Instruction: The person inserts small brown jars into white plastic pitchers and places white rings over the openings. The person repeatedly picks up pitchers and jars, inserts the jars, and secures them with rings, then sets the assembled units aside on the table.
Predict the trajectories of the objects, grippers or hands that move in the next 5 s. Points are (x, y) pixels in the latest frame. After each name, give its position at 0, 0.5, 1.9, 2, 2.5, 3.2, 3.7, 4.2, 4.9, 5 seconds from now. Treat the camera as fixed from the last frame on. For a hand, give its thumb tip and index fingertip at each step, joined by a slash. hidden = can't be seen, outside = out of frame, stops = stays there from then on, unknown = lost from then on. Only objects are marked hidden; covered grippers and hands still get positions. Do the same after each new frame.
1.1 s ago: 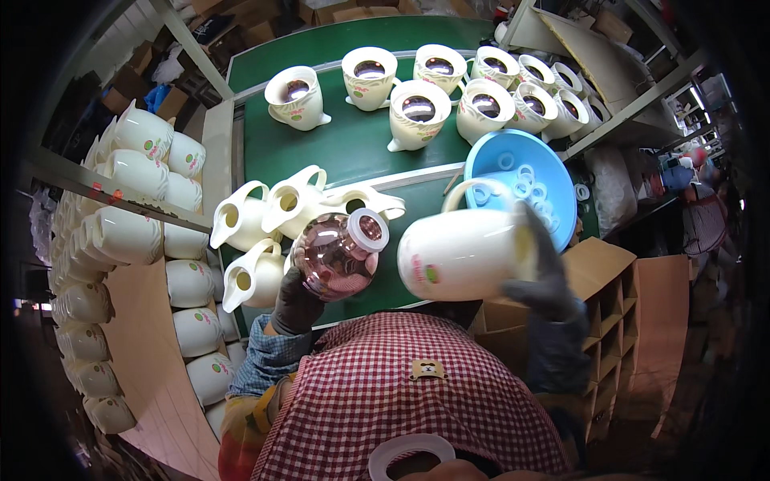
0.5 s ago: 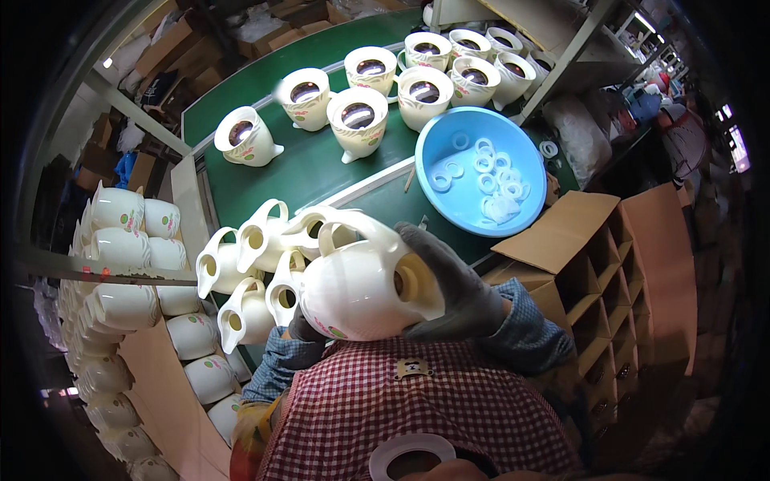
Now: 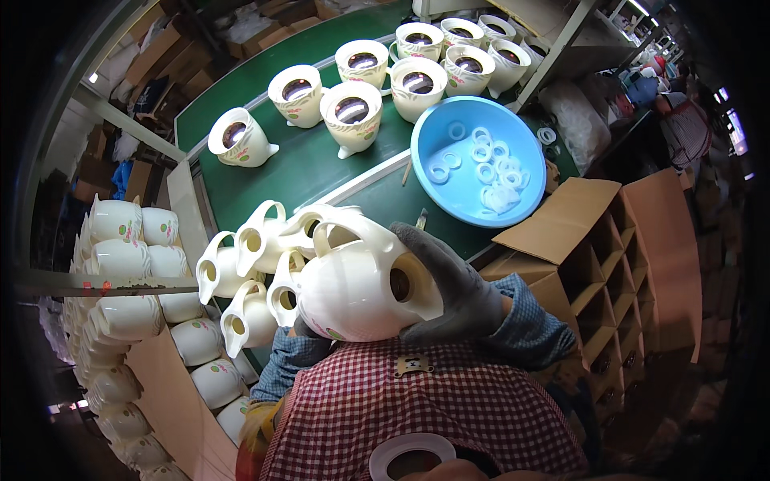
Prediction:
white plastic pitcher: (363, 283) (363, 290) (289, 152) (293, 148) stops
shiny brown glass jar: hidden hidden hidden hidden hidden (604, 285) (374, 282) (376, 287) (392, 290) (392, 288)
white plastic ring: (411, 458) (411, 458) (411, 458) (411, 458) (411, 458) (411, 458) (458, 435) (455, 266) (436, 274) (434, 269)
right hand: (405, 342)/(401, 230) (403, 344)/(392, 241) (508, 335)/(508, 332) (506, 337)/(504, 326) (620, 351)/(630, 345) (603, 325)/(631, 282) (551, 456)/(545, 430) (485, 272)/(463, 256) (421, 314)/(421, 248) (416, 308)/(420, 244)

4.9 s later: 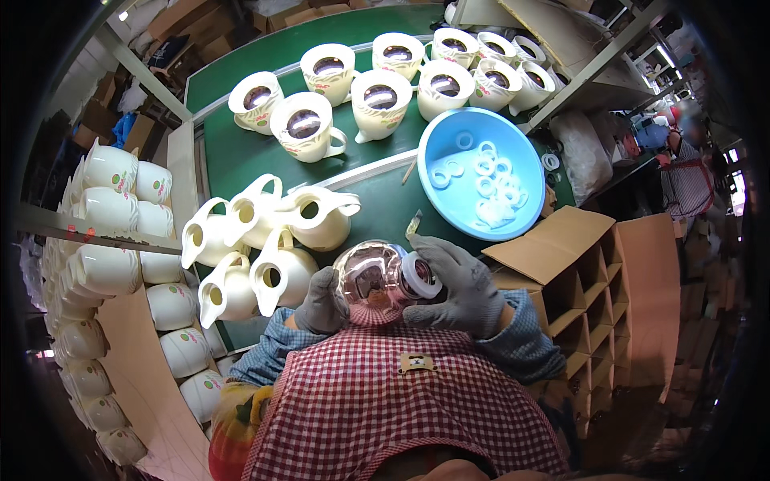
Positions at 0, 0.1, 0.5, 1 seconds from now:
shiny brown glass jar: (378, 281) (378, 279) (373, 277) (268, 264)
white plastic ring: (421, 274) (420, 269) (411, 260) (301, 240)
left hand: (327, 268)/(375, 257) (332, 267)/(375, 257) (331, 265)/(367, 258) (221, 285)/(251, 251)
right hand: (404, 308)/(414, 243) (400, 301)/(414, 239) (399, 295)/(393, 240) (330, 240)/(313, 182)

